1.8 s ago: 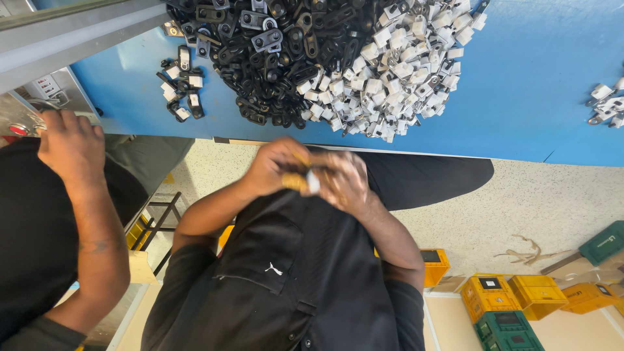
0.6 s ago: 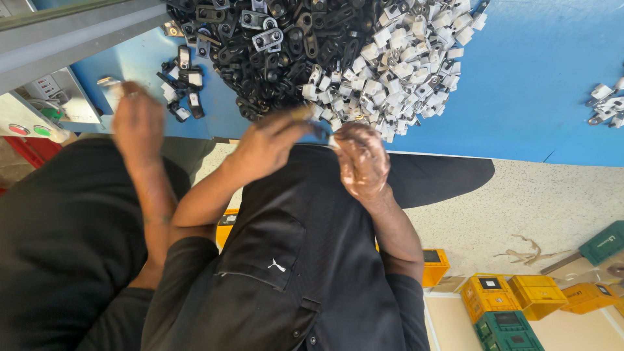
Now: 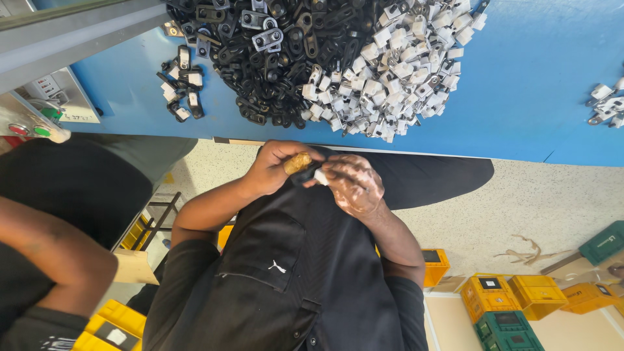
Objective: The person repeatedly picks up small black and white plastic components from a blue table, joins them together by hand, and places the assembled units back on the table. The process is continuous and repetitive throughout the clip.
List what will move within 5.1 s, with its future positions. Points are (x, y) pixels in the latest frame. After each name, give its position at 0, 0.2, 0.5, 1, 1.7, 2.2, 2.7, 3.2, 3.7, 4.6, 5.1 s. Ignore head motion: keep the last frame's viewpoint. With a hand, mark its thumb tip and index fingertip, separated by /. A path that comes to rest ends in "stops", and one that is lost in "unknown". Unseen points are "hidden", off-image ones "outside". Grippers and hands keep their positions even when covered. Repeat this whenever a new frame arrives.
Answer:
black plastic link: (306, 175) (306, 183) (308, 187) (320, 183) (319, 209) (319, 208) (297, 213) (305, 217) (324, 206) (305, 188) (293, 182)
white plastic clip: (321, 176) (317, 179) (321, 184) (327, 191) (330, 217) (340, 225) (306, 225) (302, 230) (323, 217) (299, 192) (298, 187)
left hand: (306, 163)/(317, 160) (300, 172)/(315, 168) (306, 186)/(313, 172) (313, 194)/(312, 173) (314, 222)/(306, 208) (305, 222)/(298, 213) (287, 215)/(286, 208) (289, 231)/(291, 206) (310, 211)/(311, 191) (285, 199)/(294, 180) (289, 193)/(295, 170)
right hand: (322, 172)/(330, 172) (316, 180)/(326, 188) (320, 194)/(320, 195) (320, 189)/(339, 185) (313, 226)/(334, 214) (313, 231)/(323, 211) (297, 231)/(312, 220) (288, 245)/(315, 229) (304, 234)/(339, 219) (299, 198)/(315, 181) (294, 191)/(312, 179)

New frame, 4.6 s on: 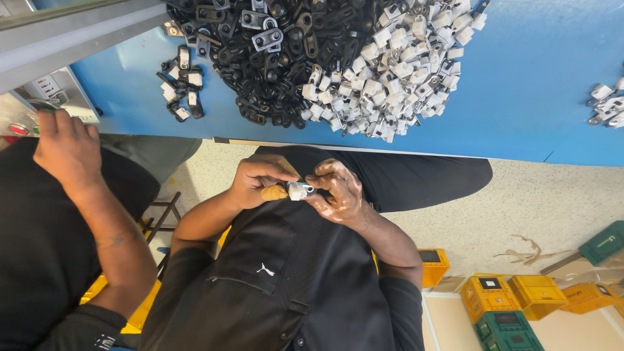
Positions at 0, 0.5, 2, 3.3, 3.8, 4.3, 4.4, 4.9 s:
black plastic link: (303, 187) (291, 181) (156, 79) stops
white plastic clip: (297, 191) (296, 187) (153, 72) stops
black plastic link: hidden hidden (260, 57) (293, 200) (305, 198) (318, 205) (311, 211) (317, 208)
white plastic clip: hidden hidden (349, 126) (300, 195) (311, 204) (322, 215) (319, 220) (326, 216)
left hand: (284, 198)/(294, 180) (288, 193)/(294, 169) (247, 68)/(245, 59) (291, 200)/(301, 185) (300, 209)/(304, 195) (310, 211)/(311, 189) (307, 228)/(310, 192) (303, 214)/(299, 197)
right hand: (298, 197)/(314, 180) (293, 190)/(312, 179) (359, 131)/(354, 122) (305, 205)/(310, 209) (310, 202)/(320, 195) (315, 221)/(325, 204) (317, 217)/(324, 209) (311, 231)/(328, 215)

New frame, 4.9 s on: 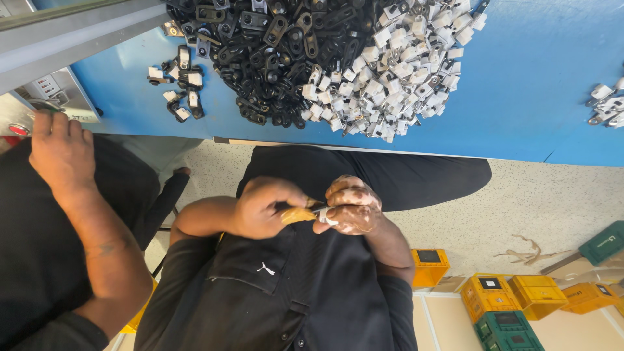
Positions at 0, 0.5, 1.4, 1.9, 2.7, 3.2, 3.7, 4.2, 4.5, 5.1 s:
black plastic link: (318, 208) (313, 183) (298, 201) (303, 188) hidden hidden hidden hidden hidden hidden
white plastic clip: (327, 215) (317, 214) (300, 212) (304, 200) hidden hidden hidden hidden hidden hidden
black plastic link: hidden hidden hidden hidden hidden (260, 59) (288, 138) (295, 164) (287, 184) (306, 183)
white plastic clip: hidden hidden hidden hidden hidden hidden (308, 161) (301, 159) (306, 169) (316, 190)
left hand: (304, 213)/(300, 197) (295, 215)/(289, 193) (281, 216)/(290, 182) (286, 184)/(289, 173) (186, 87)/(167, 74) (259, 81)/(266, 67) (280, 138)/(294, 123) (283, 157)/(295, 147) (294, 170)/(301, 179) (306, 195)/(303, 170)
right hand: (312, 231)/(329, 214) (307, 198)/(322, 188) (293, 209)/(312, 209) (296, 197)/(320, 200) (329, 129)/(336, 111) (337, 143)/(320, 137) (304, 167)/(306, 155) (304, 163)/(322, 167) (306, 194)/(308, 189) (310, 192)/(328, 187)

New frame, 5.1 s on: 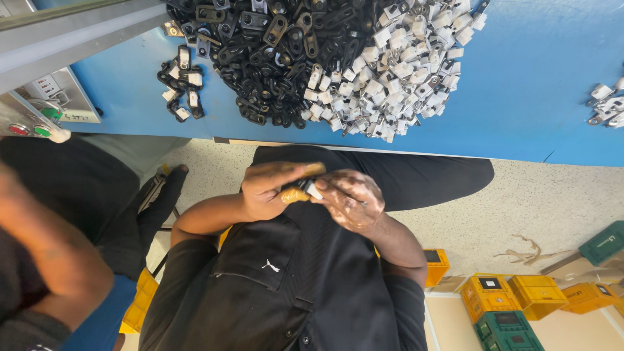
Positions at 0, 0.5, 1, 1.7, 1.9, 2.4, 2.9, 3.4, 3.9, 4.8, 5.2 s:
black plastic link: (305, 184) (314, 195) (319, 196) (300, 197) (301, 205) (293, 173) hidden hidden hidden hidden hidden
white plastic clip: (315, 191) (324, 198) (340, 214) (304, 209) (302, 218) (295, 179) (239, 119) (180, 58) stops
black plastic link: hidden hidden hidden hidden hidden hidden hidden (278, 122) (292, 182) (291, 200) (296, 197)
white plastic clip: hidden hidden hidden hidden hidden hidden hidden (327, 144) (318, 164) (299, 204) (307, 202)
left hand: (305, 196)/(302, 171) (304, 209)/(306, 181) (308, 206)/(296, 189) (295, 203)/(286, 183) (291, 221)/(294, 192) (290, 196)/(294, 163) (218, 84)/(202, 71) (264, 125)/(275, 105) (285, 177)/(291, 176) (283, 200)/(279, 183) (295, 211)/(287, 183)
right hand: (309, 194)/(327, 189) (308, 212)/(326, 195) (311, 218)/(321, 200) (301, 199)/(317, 207) (300, 206)/(319, 213) (298, 174)/(301, 174) (324, 107)/(330, 93) (329, 148)/(332, 137) (302, 202)/(299, 198) (312, 205)/(305, 188) (306, 190)/(323, 200)

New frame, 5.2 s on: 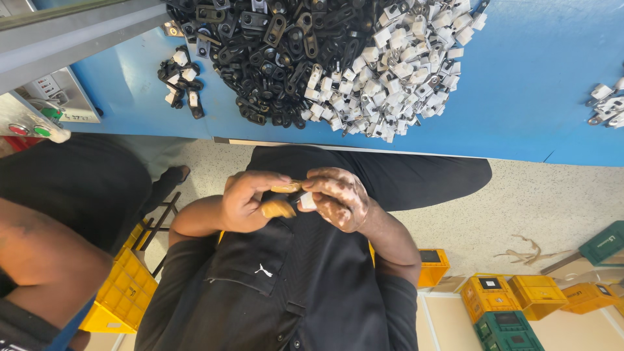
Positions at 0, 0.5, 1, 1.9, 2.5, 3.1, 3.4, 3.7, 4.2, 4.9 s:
black plastic link: (296, 197) (299, 200) (301, 202) (304, 209) (167, 77) hidden hidden hidden hidden hidden
white plastic clip: (307, 202) hidden hidden (304, 222) hidden hidden hidden hidden hidden hidden
black plastic link: hidden hidden hidden hidden hidden (281, 110) (316, 154) (301, 176) (311, 187) (320, 195)
white plastic clip: hidden hidden hidden hidden hidden (326, 133) (324, 155) (310, 172) (318, 190) (329, 203)
left hand: (295, 211)/(288, 183) (284, 208)/(268, 204) (286, 218)/(272, 203) (291, 215)/(295, 195) (182, 95)/(174, 87) (283, 116)/(271, 106) (308, 156)/(317, 140) (295, 164)/(311, 169) (310, 192)/(309, 182) (311, 205)/(300, 184)
right hand: (306, 190)/(323, 200) (294, 209)/(306, 208) (293, 209)/(304, 210) (298, 218)/(317, 222) (322, 127)/(326, 117) (326, 136)/(332, 126) (326, 152)/(332, 148) (319, 184)/(326, 183) (320, 187)/(334, 187) (314, 213)/(335, 199)

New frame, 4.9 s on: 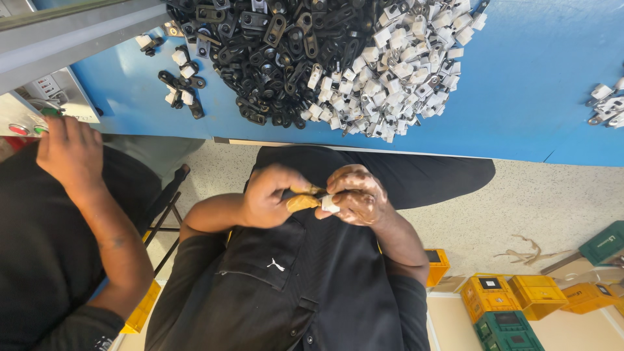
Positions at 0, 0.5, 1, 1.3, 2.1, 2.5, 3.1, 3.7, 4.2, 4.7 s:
black plastic link: (321, 196) (319, 211) (326, 202) (323, 185) (312, 200) (306, 197) (165, 79) (155, 92) hidden hidden
white plastic clip: (330, 204) (328, 204) (327, 204) (327, 204) (310, 212) (305, 208) hidden hidden hidden hidden
black plastic link: hidden hidden hidden hidden hidden hidden hidden (257, 80) (262, 101) (272, 109)
left hand: (311, 206)/(300, 185) (306, 219)/(303, 203) (313, 213)/(303, 206) (314, 209)/(308, 173) (305, 207)/(305, 170) (293, 204)/(298, 170) (196, 100)/(183, 89) (255, 91)/(262, 79) (251, 96)/(252, 90) (267, 116)/(265, 101)
right hand: (314, 214)/(335, 200) (311, 228)/(320, 216) (322, 212)/(335, 207) (319, 197)/(339, 194) (305, 201)/(315, 204) (293, 212)/(310, 205) (331, 137)/(337, 122) (344, 115)/(339, 106) (336, 108)/(338, 93) (327, 116)/(325, 105)

